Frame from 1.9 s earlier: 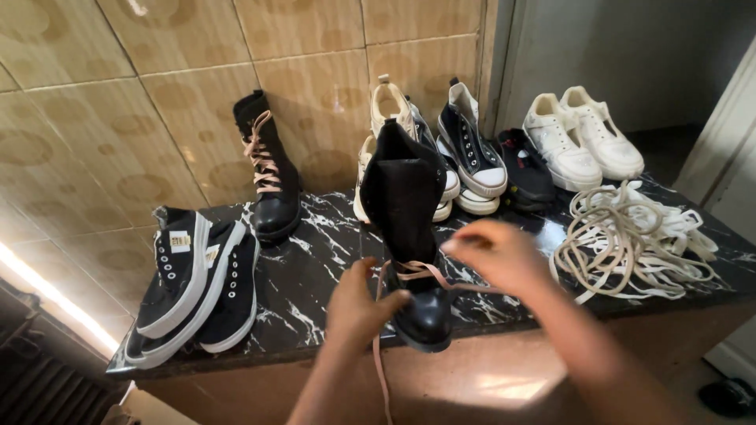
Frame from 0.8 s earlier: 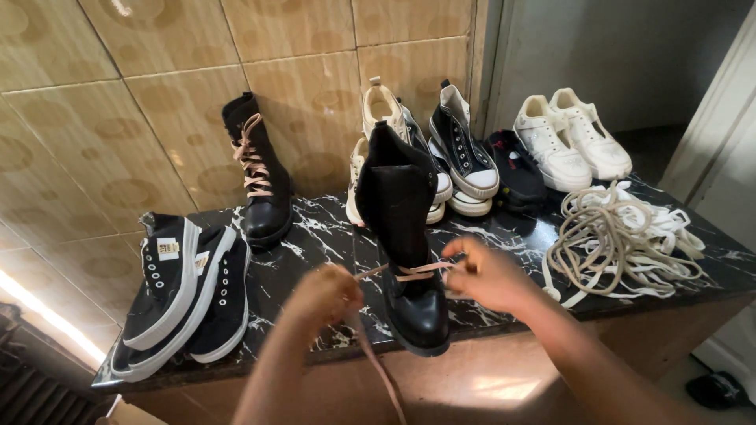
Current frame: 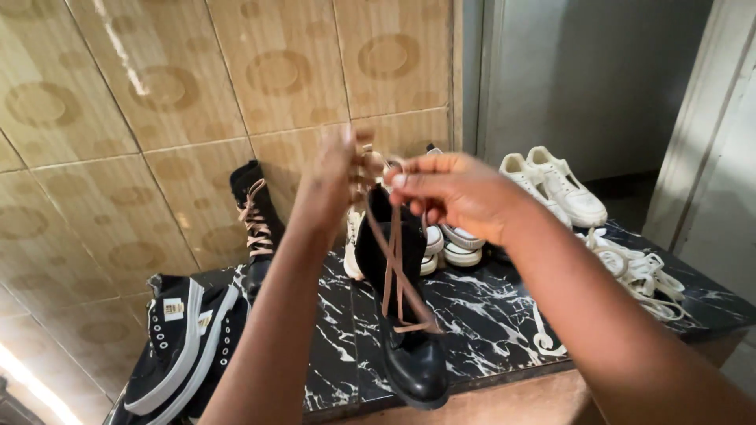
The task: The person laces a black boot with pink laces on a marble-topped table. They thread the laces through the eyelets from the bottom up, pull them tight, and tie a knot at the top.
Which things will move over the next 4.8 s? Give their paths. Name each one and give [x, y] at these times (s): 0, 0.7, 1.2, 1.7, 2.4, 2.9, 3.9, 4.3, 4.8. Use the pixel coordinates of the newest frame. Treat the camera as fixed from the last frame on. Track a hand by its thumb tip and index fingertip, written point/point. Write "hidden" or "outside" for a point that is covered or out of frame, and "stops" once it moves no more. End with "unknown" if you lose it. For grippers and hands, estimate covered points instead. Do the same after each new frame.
pink shoelace: [393, 254] [407, 202] [405, 319] [412, 319] [417, 314] [420, 314] [418, 310] [418, 303] [415, 302]
left hand: [347, 126]/[374, 130] [387, 218]/[394, 216] [274, 289]/[267, 269] [407, 336]/[403, 345] [408, 338]/[397, 343] [409, 328]/[398, 338] [411, 331]/[401, 344] [409, 331]/[402, 337] [381, 274]/[393, 270]
right hand: [402, 183]/[389, 181] [490, 99]/[471, 96] [487, 207]/[477, 222] [431, 320]/[445, 321] [435, 309]/[443, 305] [457, 322]/[470, 317] [427, 288]/[436, 287] [461, 262]/[466, 265] [457, 256]/[447, 266]

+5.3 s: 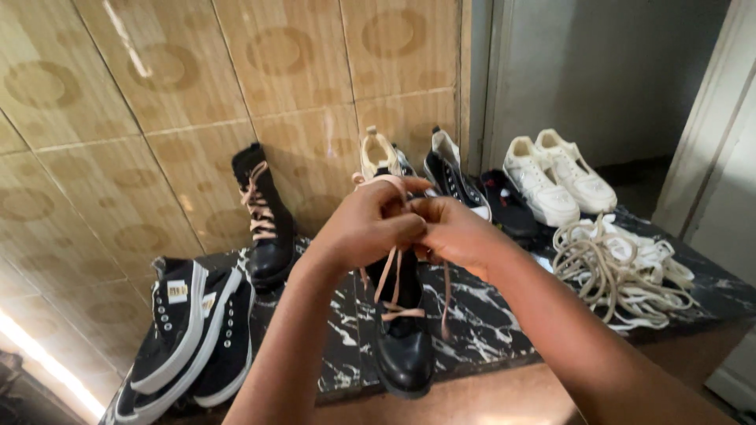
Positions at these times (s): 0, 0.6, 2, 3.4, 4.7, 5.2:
black leather boot: [397, 288] [397, 288] [398, 283] [403, 276] [403, 268] [397, 265]
pink shoelace: [392, 274] [402, 217] [400, 286] [423, 309] [423, 304] [425, 301]
left hand: [416, 226]/[423, 186] [381, 238]/[383, 263] [386, 299]/[361, 276] [396, 315]/[393, 326] [401, 308]/[410, 310] [408, 311]/[398, 308]
right hand: [399, 231]/[394, 232] [530, 122]/[526, 133] [392, 267]/[387, 269] [410, 316]/[419, 310] [410, 292]/[406, 286] [405, 281]/[409, 274]

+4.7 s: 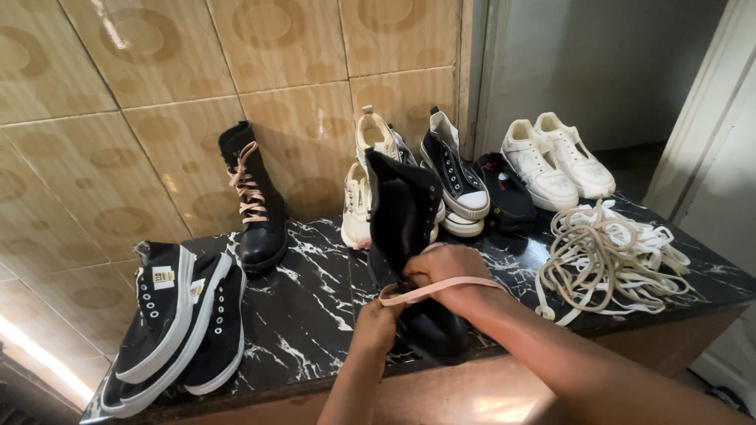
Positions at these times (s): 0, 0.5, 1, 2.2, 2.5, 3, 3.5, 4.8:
black leather boot: [404, 253] [398, 250] [404, 254] [407, 250] [410, 255] [406, 246] [409, 266] [400, 272]
pink shoelace: [425, 289] [428, 286] [428, 283] [430, 291] [433, 284] [434, 271] [432, 254] [446, 239]
left hand: [402, 293]/[410, 295] [410, 296]/[398, 293] [409, 297]/[396, 303] [422, 305]/[394, 283] [408, 293]/[398, 285] [382, 277]/[382, 281] [398, 255]/[388, 255] [404, 247]/[399, 257]
right hand: [413, 278]/[407, 271] [408, 266]/[412, 259] [436, 259]/[437, 249] [446, 280]/[449, 256] [449, 255]/[448, 253] [452, 213]/[439, 213] [452, 209]/[450, 231] [656, 188]/[592, 201]

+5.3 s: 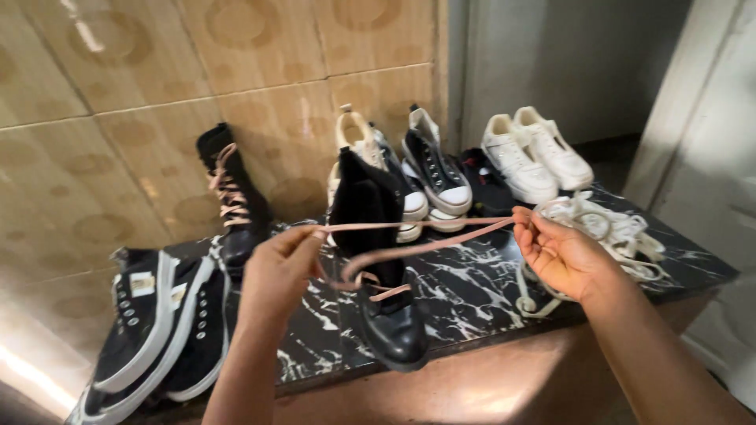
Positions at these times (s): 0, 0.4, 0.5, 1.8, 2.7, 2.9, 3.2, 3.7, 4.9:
black leather boot: [378, 266] [375, 260] [369, 260] [375, 249] [379, 240] [380, 239] [382, 234] [375, 257] [381, 264]
pink shoelace: [384, 254] [377, 284] [376, 289] [320, 322] [320, 326] [320, 323] [410, 270] [386, 284] [391, 289]
left hand: [319, 232]/[328, 234] [248, 301]/[265, 315] [261, 317]/[244, 304] [389, 269]/[390, 264] [405, 266]/[396, 254] [406, 266]/[398, 253] [394, 267]/[392, 243] [343, 277]/[335, 266] [352, 286]/[348, 291]
right hand: [536, 217]/[520, 216] [507, 212]/[497, 211] [473, 232]/[458, 225] [404, 277]/[405, 273] [417, 269]/[410, 271] [415, 266]/[409, 270] [466, 247]/[456, 247] [426, 260]/[425, 257] [421, 268]/[429, 269]

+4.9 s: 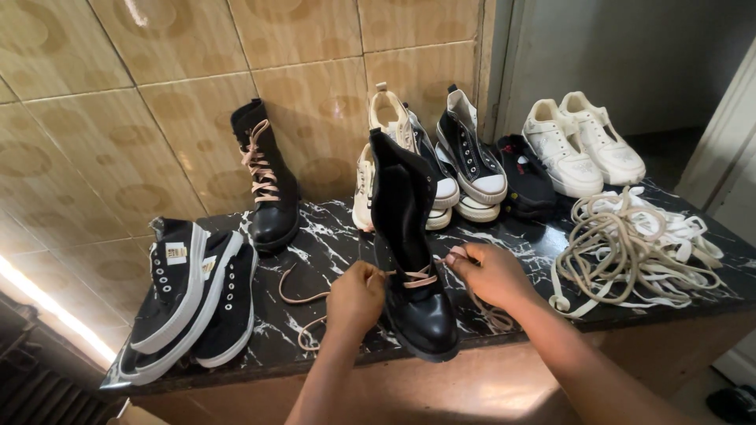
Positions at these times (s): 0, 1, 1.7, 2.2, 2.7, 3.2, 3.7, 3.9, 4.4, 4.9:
black leather boot: [409, 250] [402, 247] [399, 252] [399, 252] [395, 240] [389, 232] [393, 234] [392, 234] [399, 245] [411, 252]
pink shoelace: [417, 276] [411, 274] [387, 267] [382, 279] [374, 300] [381, 325] [384, 326] [386, 322] [398, 280] [412, 282]
left hand: [378, 271]/[374, 276] [379, 255]/[374, 250] [346, 277]/[344, 279] [329, 289]/[317, 278] [363, 267]/[353, 258] [369, 260]/[369, 255] [373, 256]/[370, 253] [375, 262]/[373, 259] [354, 279]/[342, 256] [391, 260]/[385, 252]
right hand: [450, 258]/[457, 259] [432, 255]/[433, 241] [466, 222]/[460, 209] [444, 233]/[439, 233] [395, 263]/[407, 250] [387, 261]/[391, 247] [390, 260]/[394, 250] [392, 255]/[392, 254] [419, 222]/[419, 225] [468, 210]/[457, 217]

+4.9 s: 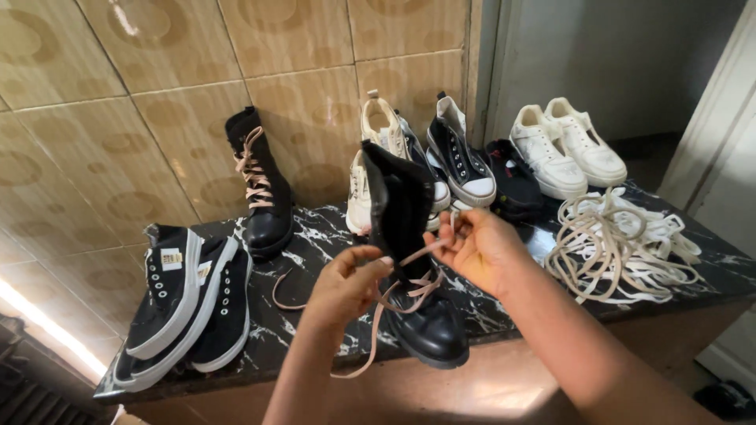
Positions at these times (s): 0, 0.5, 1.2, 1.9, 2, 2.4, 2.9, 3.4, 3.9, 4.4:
pink shoelace: [411, 283] [419, 291] [421, 279] [406, 288] [404, 291] [376, 378] [390, 309] [421, 275] [499, 269] [437, 295]
left hand: [389, 262]/[384, 254] [404, 249]/[385, 263] [404, 249]/[387, 263] [393, 253]/[373, 269] [393, 263]/[380, 278] [413, 321]/[415, 322] [441, 271]/[434, 300] [298, 323]/[298, 316] [498, 242]/[493, 244] [409, 307]/[409, 299]
right hand: [464, 213]/[454, 219] [434, 294]/[437, 289] [427, 262]/[435, 274] [435, 357]/[414, 347] [436, 360]/[415, 347] [395, 349]/[366, 336] [425, 309]/[421, 302] [539, 209]/[530, 210] [518, 209]/[503, 212] [551, 215]/[543, 215]

